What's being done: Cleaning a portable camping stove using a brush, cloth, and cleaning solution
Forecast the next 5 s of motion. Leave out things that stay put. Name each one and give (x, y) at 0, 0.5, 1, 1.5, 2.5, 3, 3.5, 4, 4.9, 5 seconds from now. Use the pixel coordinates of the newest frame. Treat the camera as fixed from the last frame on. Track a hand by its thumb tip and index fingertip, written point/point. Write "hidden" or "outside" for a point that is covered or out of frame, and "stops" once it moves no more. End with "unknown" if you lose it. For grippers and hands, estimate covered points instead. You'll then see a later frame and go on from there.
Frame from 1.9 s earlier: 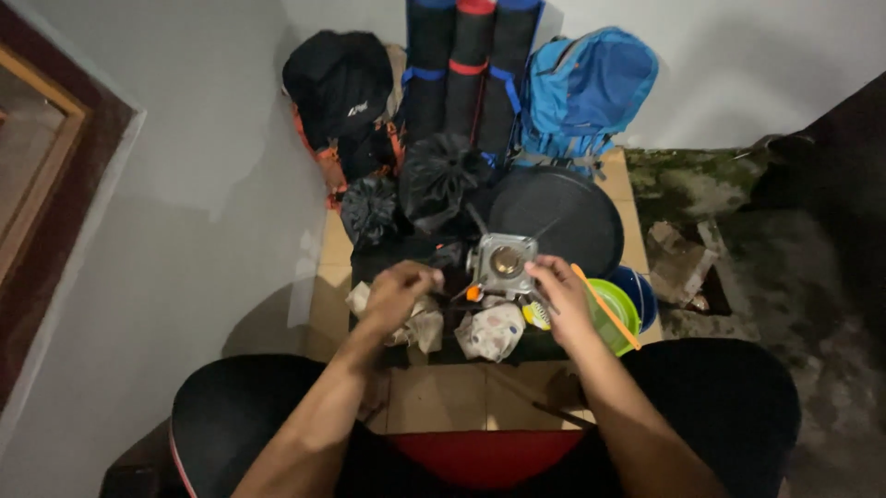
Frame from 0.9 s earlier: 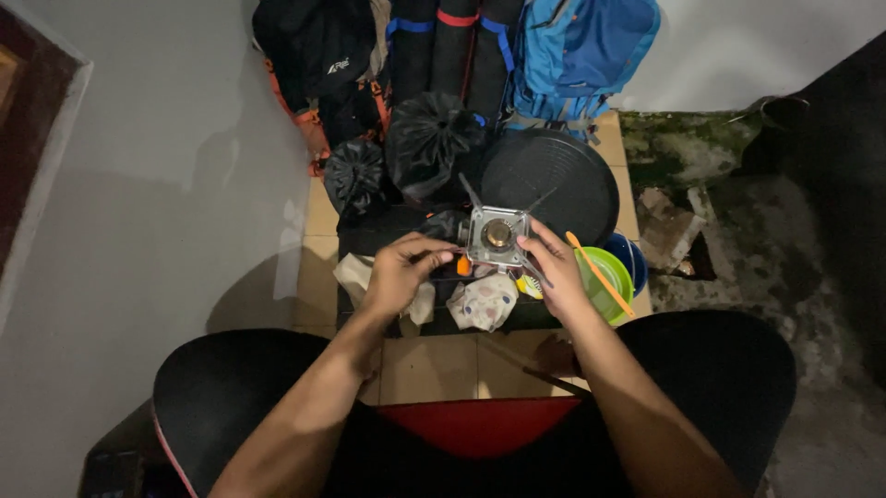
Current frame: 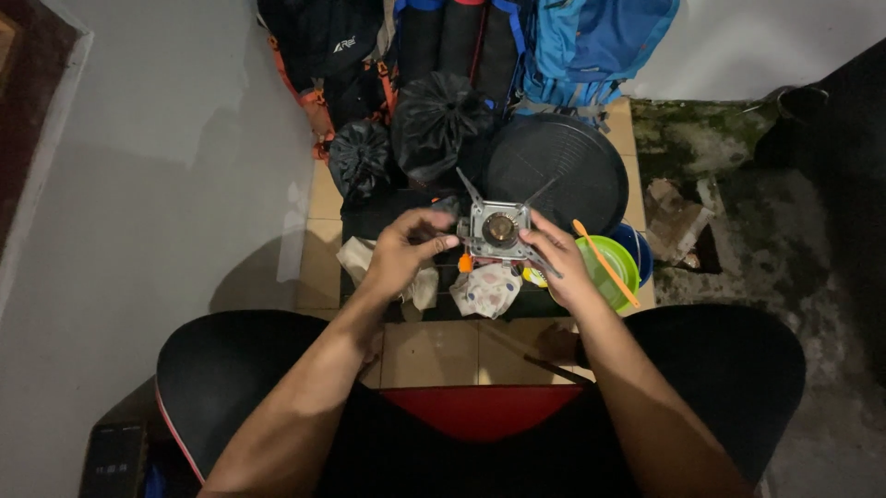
red and silver portable camping stove: (498, 231) (480, 252) (473, 266) (485, 237) (474, 250) (457, 232) (473, 249) (481, 262) stops
left hand: (457, 242)/(450, 217) (456, 238)/(436, 198) (457, 253)/(474, 231) (474, 253)/(456, 207) (472, 289)/(459, 216) (465, 265)/(431, 206) (478, 285)/(457, 225) (467, 297)/(476, 227) stops
right hand: (517, 230)/(525, 207) (496, 249)/(497, 220) (486, 262)/(480, 233) (506, 234)/(510, 208) (496, 243)/(494, 219) (516, 245)/(513, 249) (475, 263)/(491, 266) (518, 243)/(512, 214) (512, 244)/(504, 228) (512, 250)/(501, 224)

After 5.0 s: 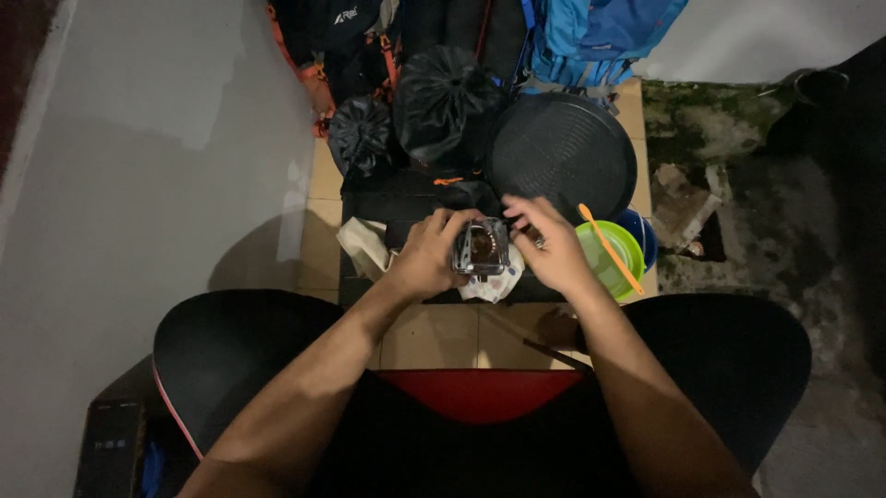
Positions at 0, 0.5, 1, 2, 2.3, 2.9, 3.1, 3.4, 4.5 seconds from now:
red and silver portable camping stove: (482, 246) (473, 235) (476, 240) (491, 216) (490, 220) (493, 225) (492, 219) (498, 214) (485, 235)
left hand: (467, 283)/(478, 214) (466, 273)/(463, 199) (466, 276)/(467, 210) (426, 192)/(446, 201) (457, 210)/(458, 199) (471, 227)/(453, 171) (461, 219)/(454, 183) (464, 219)/(473, 197) (454, 214)/(458, 218)
right hand: (515, 234)/(505, 208) (511, 220)/(512, 239) (506, 253)/(496, 201) (503, 232)/(516, 195) (503, 239)/(515, 197) (513, 234)/(512, 199) (512, 227)/(513, 197) (515, 221)/(518, 194) (506, 253)/(512, 214)

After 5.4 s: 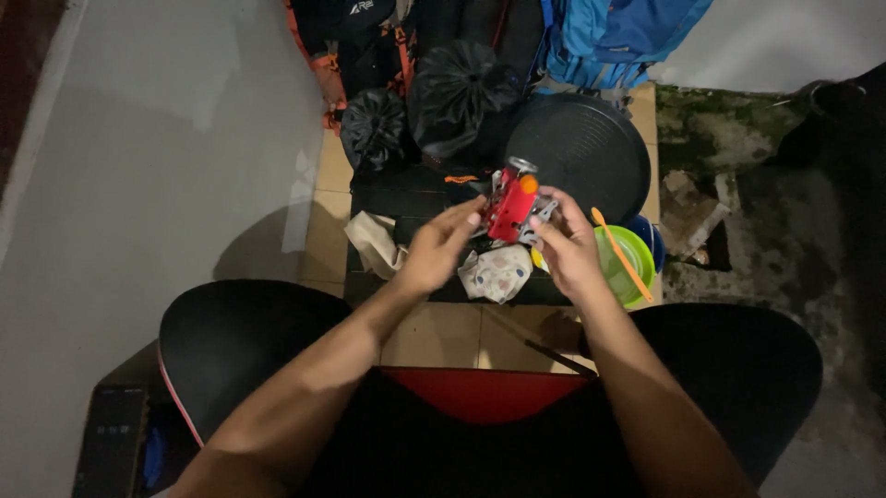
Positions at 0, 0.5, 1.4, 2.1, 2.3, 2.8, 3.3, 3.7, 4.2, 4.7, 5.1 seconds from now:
red and silver portable camping stove: (515, 206) (507, 228) (518, 219) (548, 206) (547, 207) (487, 272) (490, 272) stops
left hand: (474, 210)/(482, 199) (494, 235)/(479, 203) (435, 260)/(416, 249) (477, 241)/(465, 241) (461, 241)/(456, 220) (442, 221)/(436, 212) (453, 244)/(452, 245) (466, 257)/(469, 252) (462, 254)/(448, 217) (442, 222)/(456, 223) (445, 222)/(457, 234)
right hand: (532, 216)/(542, 186) (528, 228)/(528, 198) (532, 215)/(544, 195) (579, 198)/(570, 196) (575, 199)/(567, 199) (488, 281)/(489, 252) (483, 275)/(486, 239) (479, 272)/(478, 258) (479, 251)/(476, 248) (498, 239)/(502, 230) (518, 239)/(500, 232)

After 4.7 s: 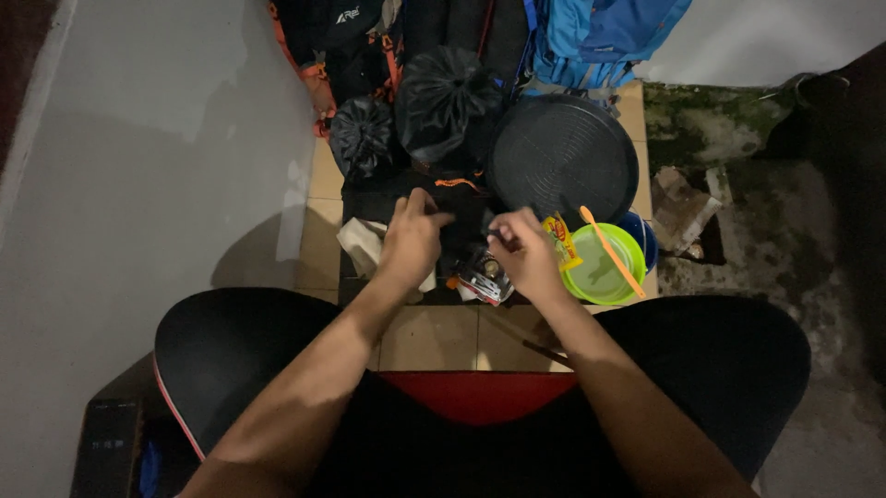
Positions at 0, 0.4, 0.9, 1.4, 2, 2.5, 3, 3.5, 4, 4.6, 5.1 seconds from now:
red and silver portable camping stove: (486, 275) (486, 275) (486, 275) (486, 275) (477, 275) (474, 265) (483, 219) (471, 228) (476, 236) (492, 224) (471, 235)
small black stove pouch: (461, 225) (464, 219) (463, 210) (449, 207) (447, 216) (450, 212) (454, 232) (459, 250) (458, 248) (485, 243) (459, 247)
left hand: (432, 226)/(447, 227) (436, 227)/(448, 238) (431, 225)/(444, 200) (415, 217)/(412, 194) (418, 227)/(417, 196) (429, 235)/(435, 197) (452, 253)/(457, 190) (452, 247)/(449, 180) (457, 260)/(462, 190) (464, 252)/(471, 201) (446, 222)/(441, 212)
right hand: (488, 242)/(491, 233) (508, 241)/(490, 235) (504, 251)/(487, 233) (503, 233)/(498, 206) (478, 287)/(473, 245) (505, 254)/(493, 228) (502, 226)/(508, 205) (478, 249)/(488, 213) (484, 252)/(487, 218) (487, 247)/(493, 219) (471, 258)/(468, 239)

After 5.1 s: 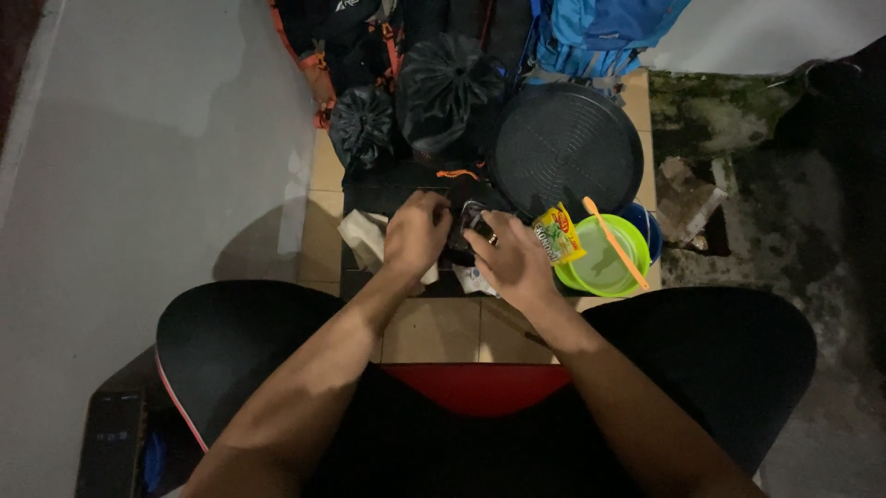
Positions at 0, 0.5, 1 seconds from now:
small black stove pouch: (461, 238) (453, 243) (473, 200)
left hand: (448, 212)/(443, 202) (447, 211)/(446, 198) (458, 233)/(454, 213)
right hand: (473, 249)/(470, 230) (475, 261)/(463, 242) (488, 232)/(501, 207)

